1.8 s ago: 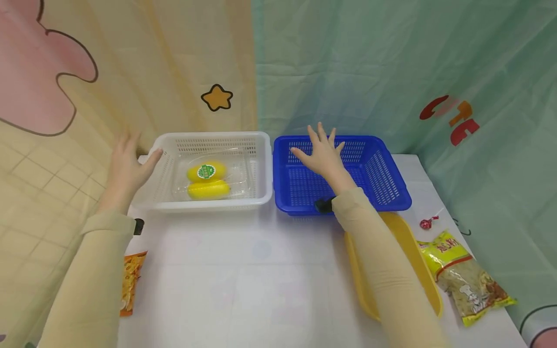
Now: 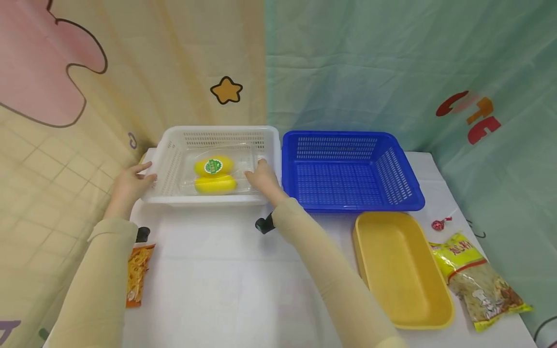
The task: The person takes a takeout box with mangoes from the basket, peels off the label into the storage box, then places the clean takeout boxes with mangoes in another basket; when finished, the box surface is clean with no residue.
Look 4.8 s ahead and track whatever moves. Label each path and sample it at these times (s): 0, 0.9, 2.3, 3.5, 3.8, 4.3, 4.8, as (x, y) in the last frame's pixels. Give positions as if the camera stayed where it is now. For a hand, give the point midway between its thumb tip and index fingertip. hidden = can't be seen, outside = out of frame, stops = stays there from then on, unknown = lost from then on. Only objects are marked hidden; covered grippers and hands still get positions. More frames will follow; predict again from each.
clear plastic takeout box with mangoes: (218, 170) (244, 169) (288, 258) stops
round green and white sticker label: (213, 166) (241, 166) (283, 257) stops
left hand: (148, 168) (148, 168) (149, 167) (237, 238) (243, 242) stops
right hand: (251, 166) (293, 171) (333, 264) (331, 266) (332, 266) (332, 259) (291, 233)

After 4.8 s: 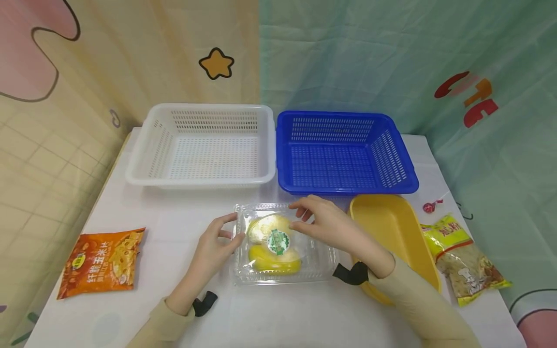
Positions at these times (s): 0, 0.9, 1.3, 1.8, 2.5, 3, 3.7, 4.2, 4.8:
round green and white sticker label: (278, 242) (279, 242) (279, 242) (278, 242) (279, 242) (355, 220) (366, 235) stops
right hand: (288, 219) (279, 231) (275, 234) (276, 236) (277, 234) (363, 220) (372, 232) (378, 225) (419, 173)

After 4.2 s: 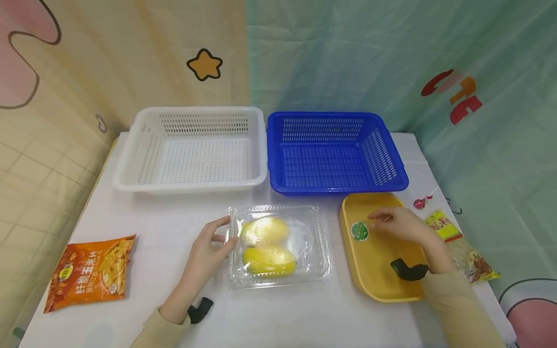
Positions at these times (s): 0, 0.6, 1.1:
right hand: (370, 223) (408, 170) unknown

